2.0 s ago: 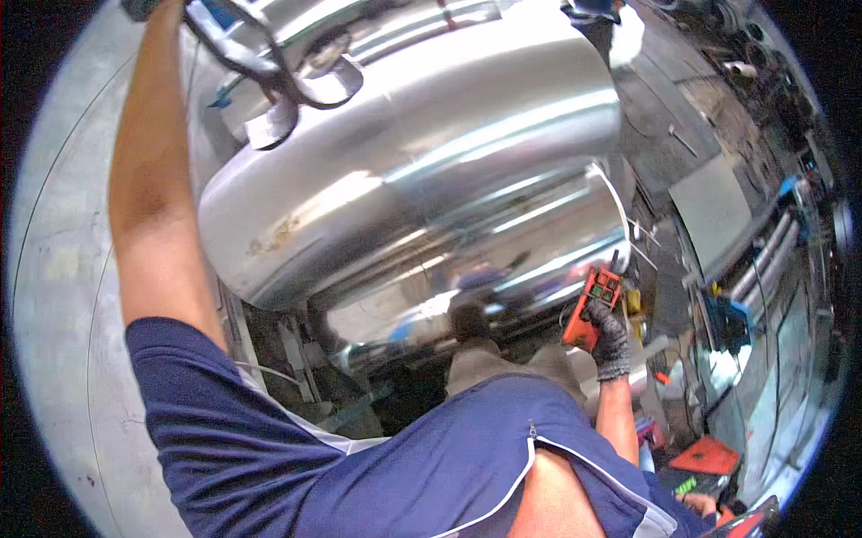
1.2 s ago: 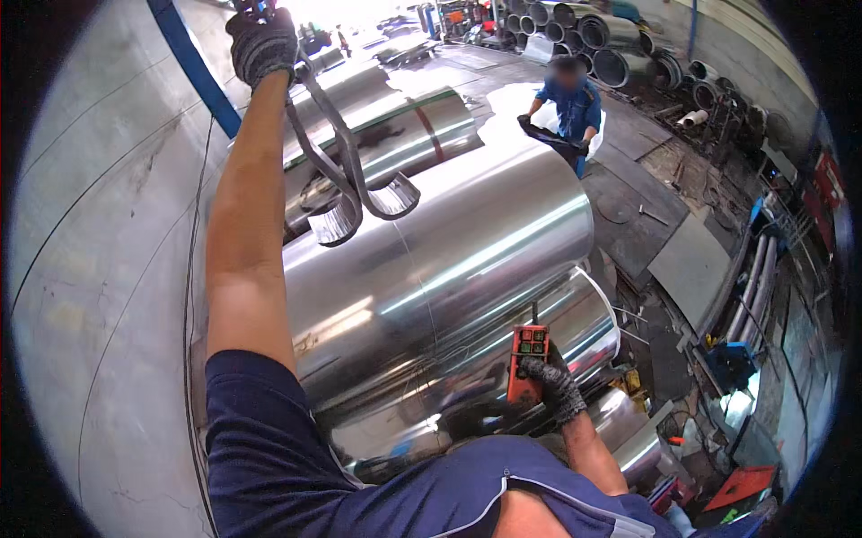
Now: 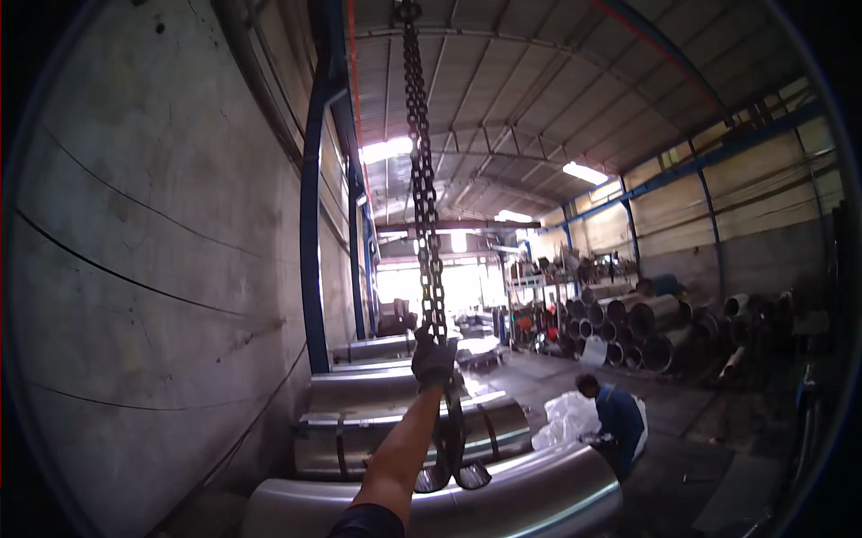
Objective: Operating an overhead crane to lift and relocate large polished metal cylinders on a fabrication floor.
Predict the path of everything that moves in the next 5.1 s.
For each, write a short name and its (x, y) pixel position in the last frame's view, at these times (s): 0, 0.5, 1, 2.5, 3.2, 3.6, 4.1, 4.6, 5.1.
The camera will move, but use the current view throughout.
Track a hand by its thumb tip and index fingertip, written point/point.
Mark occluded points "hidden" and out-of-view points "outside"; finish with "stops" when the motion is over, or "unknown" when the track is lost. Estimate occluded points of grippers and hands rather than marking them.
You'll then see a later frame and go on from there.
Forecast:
steel lifting hook on chain: (436, 457) (452, 462) (463, 454) (450, 463) (465, 473) (465, 485) (442, 523) (316, 526) (223, 484)
steel lifting hook on chain: (462, 455) (481, 459) (494, 451) (475, 465) (490, 472) (495, 475) (347, 513) stops
left hand: (463, 340)/(432, 327) (473, 341)/(446, 326) (485, 340)/(452, 327) (461, 360)/(435, 341) (460, 368)/(447, 352) (473, 394)/(458, 392) (442, 444)/(448, 445) (306, 443)/(299, 446) (213, 401)/(211, 397)
right hand: outside (538, 537)/(526, 529) (538, 505)/(524, 499) outside outside outside outside outside outside

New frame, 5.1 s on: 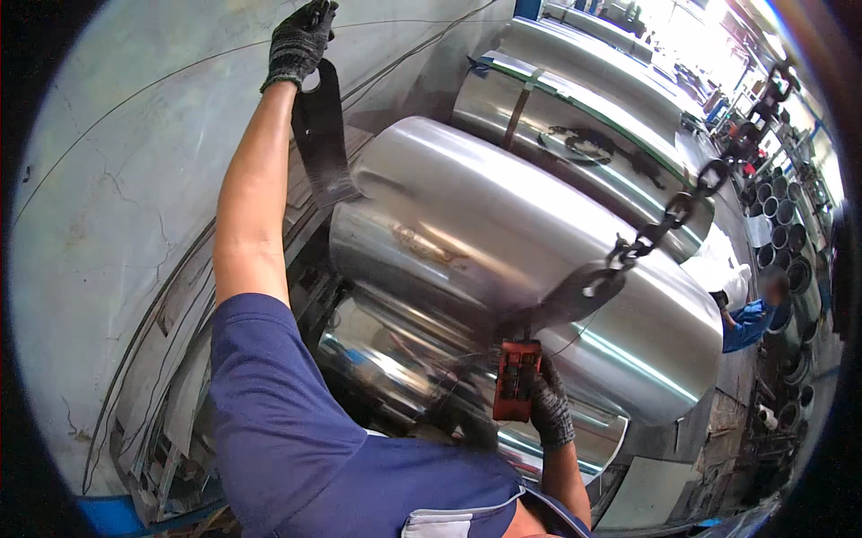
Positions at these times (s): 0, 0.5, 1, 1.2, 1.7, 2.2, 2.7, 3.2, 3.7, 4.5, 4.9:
orange crane remote control: (516, 381) (549, 375) (605, 331) (592, 345) (594, 442) (541, 504) (545, 509) hidden hidden hidden hidden
steel lifting hook on chain: (321, 134) (325, 136) (313, 157) (332, 148) (387, 124) stops
steel lifting hook on chain: (572, 299) (572, 299) (572, 299) (572, 299) (544, 328) (666, 403) (740, 370) (719, 366) (740, 357) stops
left hand: (333, 11)/(334, 8) (320, 9)/(313, 9) (329, 40)/(323, 37) (392, 49)/(383, 45) (535, 289)/(537, 266) (685, 356)/(704, 355) (746, 340)/(754, 336) (724, 327)/(712, 331) (728, 326)/(730, 289) (703, 282)/(707, 241) (703, 242)/(707, 202)
right hand: (533, 368)/(527, 348) (570, 362)/(562, 349) (605, 341)/(617, 324) (624, 339)/(618, 324) (613, 447)/(604, 433) (555, 510)/(551, 498) (557, 518)/(555, 508) (674, 439)/(672, 423) (773, 405)/(777, 381) (733, 420)/(738, 399) (732, 425)/(738, 405)

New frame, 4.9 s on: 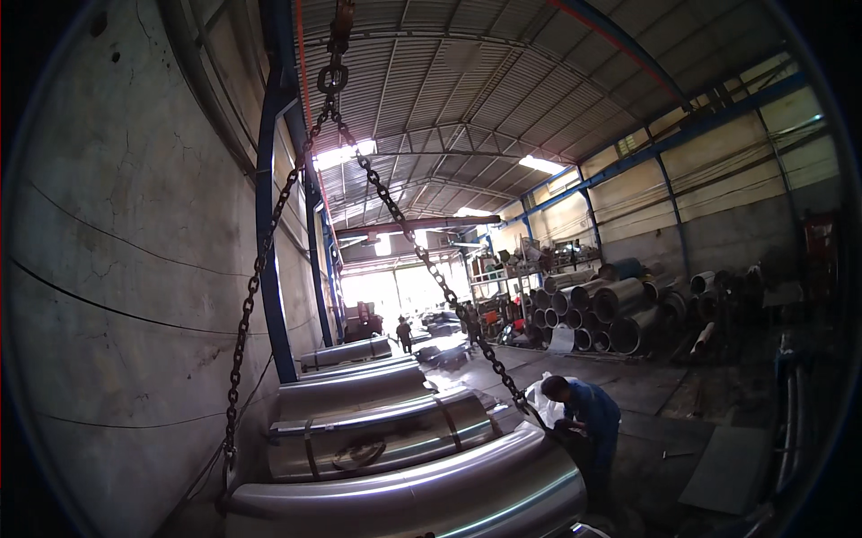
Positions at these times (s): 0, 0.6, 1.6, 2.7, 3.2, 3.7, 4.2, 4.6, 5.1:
left hand: (439, 429)/(422, 411) (432, 459)/(416, 440) outside outside outside unknown
right hand: (573, 440)/(561, 434) (589, 492)/(577, 486) unknown

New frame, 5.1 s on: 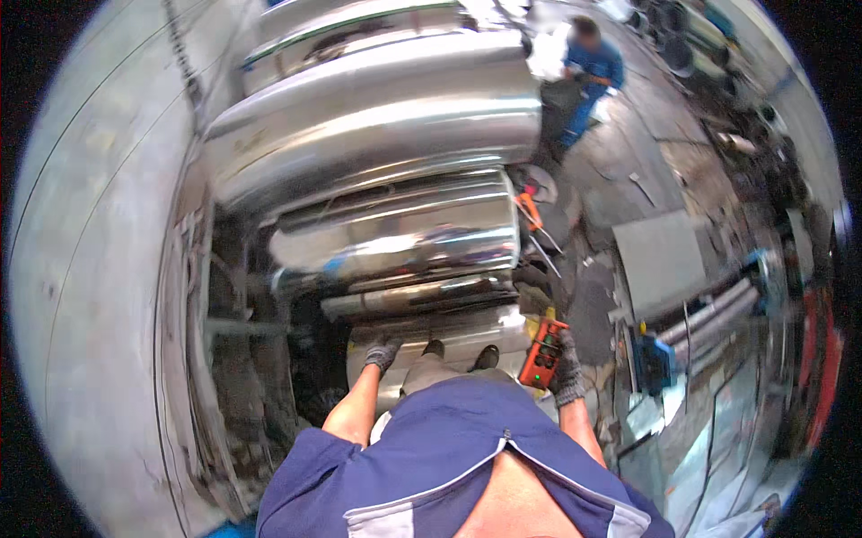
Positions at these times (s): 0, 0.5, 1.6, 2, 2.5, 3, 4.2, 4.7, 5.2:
orange crane remote control: (543, 354) (536, 359) (522, 342) (492, 337) (493, 339) (487, 341) stops
left hand: (403, 341)/(390, 337) (407, 299)/(397, 292) (395, 323)/(395, 317) (390, 315)/(393, 305) (385, 334)/(380, 332) (386, 330)/(379, 320) (380, 316)/(380, 309) (384, 317)/(384, 307) (382, 308)/(379, 300)
right hand: (567, 333)/(549, 335) (561, 341)/(544, 338) (539, 335)/(530, 328) (506, 333)/(495, 321) (501, 346)/(507, 319) (494, 348)/(496, 325) stops

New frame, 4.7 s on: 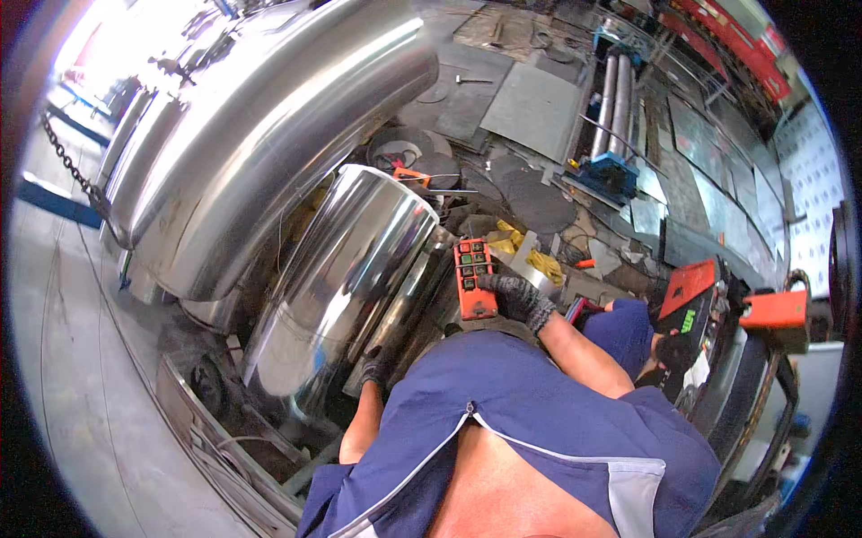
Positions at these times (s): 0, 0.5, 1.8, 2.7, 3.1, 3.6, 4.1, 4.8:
orange crane remote control: (474, 278) (472, 278) (475, 278) (471, 281) (470, 279) (472, 281) (472, 267) (482, 260)
left hand: (392, 349)/(384, 343) (383, 344)/(375, 342) (392, 344)/(386, 341) (392, 343)/(386, 340) (391, 344)/(385, 340) (393, 353)/(386, 346) (413, 284)/(412, 273) (386, 358)/(382, 351)
right hand: (483, 280)/(468, 260) (481, 281)/(467, 257) (485, 280)/(471, 258) (481, 286)/(468, 262) (480, 280)/(464, 256) (479, 285)/(465, 261) (480, 272)/(468, 243) (484, 264)/(473, 238)

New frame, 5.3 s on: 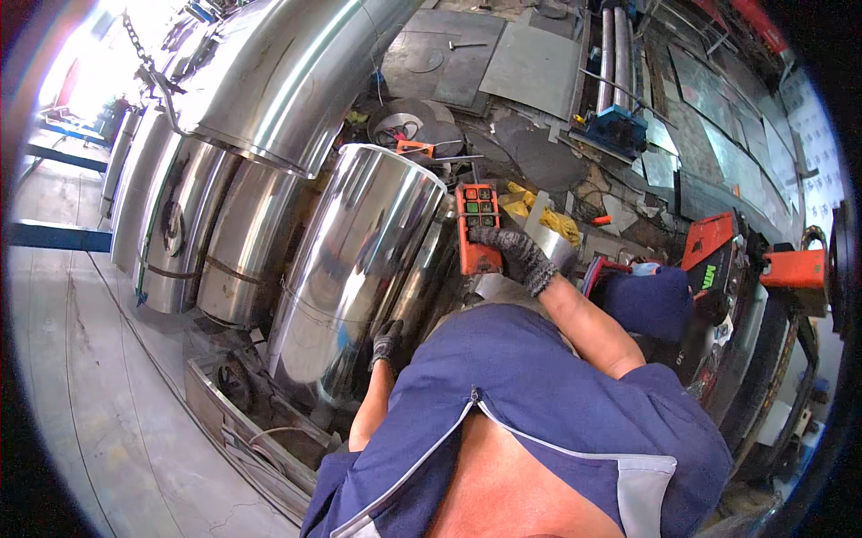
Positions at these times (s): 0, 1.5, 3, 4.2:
orange crane remote control: (478, 229) (523, 206) (522, 142) (553, 159)
large polished metal cylinder: (296, 74) (284, 31) (355, 34) (419, 27)
left hand: (401, 324)/(398, 321) (300, 177)/(272, 167) (316, 118)/(311, 131) (366, 82)/(341, 99)
right hand: (479, 234)/(471, 208) (526, 209)/(520, 192) (529, 139)/(521, 128) (563, 157)/(549, 151)

